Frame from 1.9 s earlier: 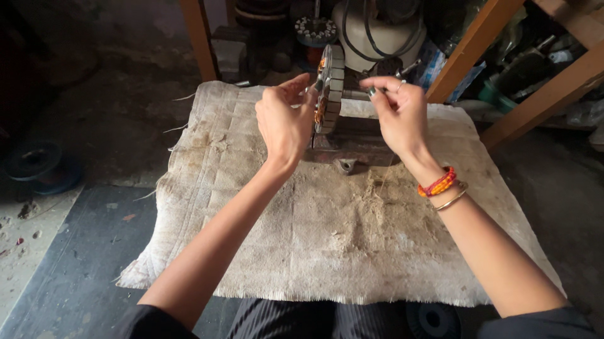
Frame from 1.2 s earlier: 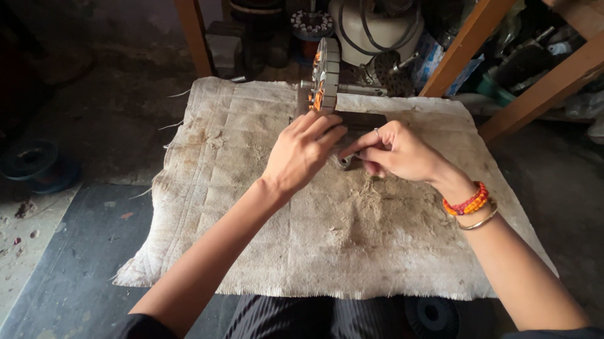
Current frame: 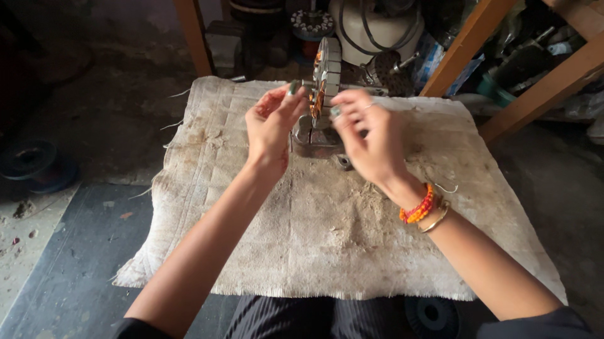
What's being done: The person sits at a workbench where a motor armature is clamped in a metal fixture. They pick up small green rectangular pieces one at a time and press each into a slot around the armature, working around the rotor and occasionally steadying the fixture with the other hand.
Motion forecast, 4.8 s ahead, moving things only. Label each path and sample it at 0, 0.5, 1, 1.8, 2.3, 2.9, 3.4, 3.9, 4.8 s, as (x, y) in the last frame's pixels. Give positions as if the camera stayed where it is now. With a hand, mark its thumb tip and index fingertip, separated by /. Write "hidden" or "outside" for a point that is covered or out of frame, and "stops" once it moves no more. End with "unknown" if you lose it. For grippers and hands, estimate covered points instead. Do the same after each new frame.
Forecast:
thin copper winding wire: (326, 102) (347, 81) (338, 142) (338, 120) (335, 103) (329, 106) (352, 81) (356, 96) (337, 151)
left hand: (297, 91)/(297, 85) (309, 80)/(308, 84) (298, 100)/(298, 86) (323, 133)/(337, 122) (307, 99)/(313, 100) (297, 86)/(301, 84) (312, 72)/(309, 74) (306, 91)/(309, 78) (334, 163)/(331, 162)
right hand: (334, 115)/(333, 101) (358, 84)/(350, 84) (356, 141)/(344, 143) (344, 130)/(333, 115) (350, 107)/(344, 101) (347, 111)/(336, 103) (370, 85)/(359, 82) (375, 107)/(360, 102) (373, 132)/(371, 122)

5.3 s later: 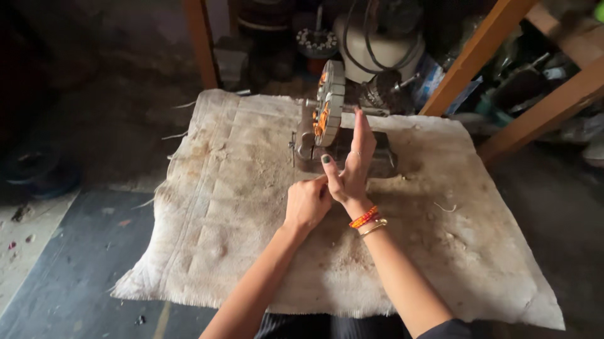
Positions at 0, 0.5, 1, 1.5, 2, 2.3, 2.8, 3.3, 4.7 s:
left hand: (328, 187)/(328, 186) (327, 191)/(324, 193) (326, 189)/(324, 189) (327, 185)/(326, 182) (318, 187)/(317, 184) (320, 194)/(319, 190) (331, 203)/(329, 201) (323, 186)/(320, 184) (344, 202)/(342, 200)
right hand: (324, 156)/(362, 113) (317, 157)/(345, 110) (314, 155)/(342, 111) (323, 152)/(336, 126) (314, 152)/(327, 133) (319, 159)/(327, 146) (329, 176)/(339, 166) (318, 157)/(324, 145) (334, 148)/(343, 127)

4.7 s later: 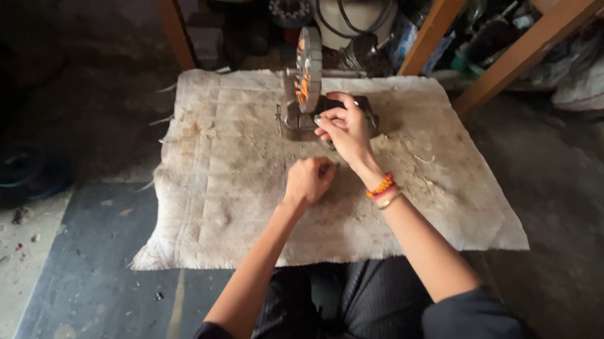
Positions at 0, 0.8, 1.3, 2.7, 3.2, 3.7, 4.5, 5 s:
thin copper winding wire: hidden (332, 111) (320, 99) (335, 53) (343, 70) (331, 123) (322, 81) (321, 76)
left hand: (334, 168)/(332, 167) (324, 92)/(328, 93) (309, 105)/(317, 103) (283, 61)/(292, 52) (297, 78)/(292, 56) (320, 122)/(335, 101) (293, 86)/(299, 88) (276, 75)/(287, 75)
right hand: (319, 117)/(325, 95) (350, 122)/(341, 109) (334, 100)/(327, 96) (349, 59)/(339, 52) (359, 71)/(346, 69) (347, 133)/(332, 129) (336, 83)/(329, 81) (332, 81)/(329, 73)

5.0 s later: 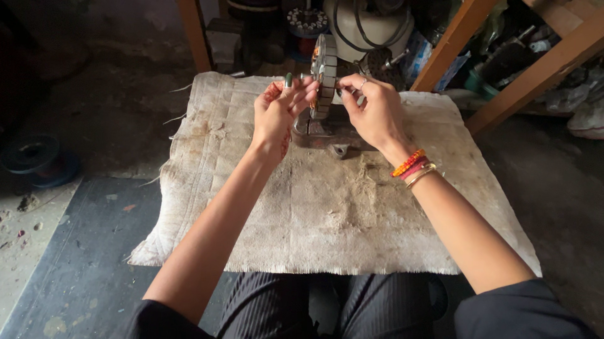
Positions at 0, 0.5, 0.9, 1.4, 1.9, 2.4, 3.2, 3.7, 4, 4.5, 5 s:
thin copper winding wire: (334, 86) (330, 83) (350, 69) (337, 137) (333, 111) (332, 86) (352, 65) (343, 154) (338, 140) (329, 110) (331, 84)
left hand: (290, 82)/(300, 82) (305, 73)/(305, 75) (308, 74)/(306, 69) (312, 113)/(324, 94) (330, 130)/(336, 121) (284, 87)/(292, 84) (300, 70)/(295, 80) (294, 106)/(293, 84) (331, 137)/(337, 124) (317, 123)/(326, 117) (282, 87)/(296, 78)
right hand: (344, 91)/(341, 83) (346, 84)/(337, 88) (368, 74)/(354, 69) (357, 142)/(341, 139) (350, 125)/(334, 112) (345, 92)/(339, 88) (367, 70)/(355, 59) (367, 158)/(347, 160) (363, 160)/(342, 162) (343, 121)/(332, 112) (347, 102)/(339, 84)

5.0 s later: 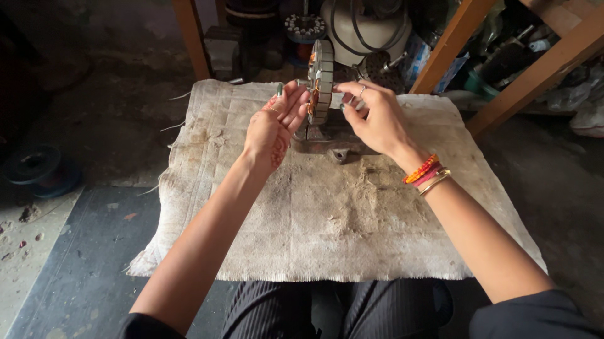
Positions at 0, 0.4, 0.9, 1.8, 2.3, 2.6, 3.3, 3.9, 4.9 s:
thin copper winding wire: (329, 89) (314, 107) (347, 79) (333, 118) (329, 92) (330, 87) (351, 70) (344, 107) (330, 111)
left hand: (281, 92)/(295, 84) (299, 79)/(305, 76) (302, 87)/(299, 83) (327, 141)/(340, 135) (298, 92)/(308, 89) (288, 88)/(294, 87) (305, 73)/(304, 79) (307, 85)/(304, 83) (321, 121)/(328, 116)
right hand: (346, 106)/(338, 88) (323, 121)/(306, 122) (365, 86)/(352, 80) (370, 129)/(357, 121) (348, 107)/(339, 94) (342, 109)/(336, 88) (363, 73)/(357, 67) (360, 112)/(347, 111) (339, 125)/(328, 114)

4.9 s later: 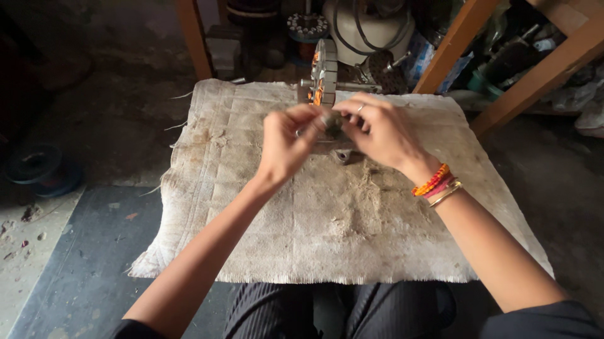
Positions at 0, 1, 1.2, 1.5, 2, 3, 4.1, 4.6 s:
thin copper winding wire: (332, 111) (334, 91) (346, 72) (347, 100) (338, 135) (334, 93) (349, 64) (344, 139)
left hand: (324, 121)/(330, 116) (307, 79)/(307, 79) (308, 78)/(307, 82) (307, 88)/(306, 83) (325, 141)/(338, 127) (292, 93)/(301, 90) (303, 74)/(301, 85) (306, 100)/(303, 76)
right hand: (341, 126)/(330, 114) (351, 103)/(341, 96) (361, 80)/(348, 73) (364, 109)/(351, 105) (357, 160)/(342, 159) (346, 99)/(339, 89) (364, 68)/(352, 64) (368, 142)/(358, 148)

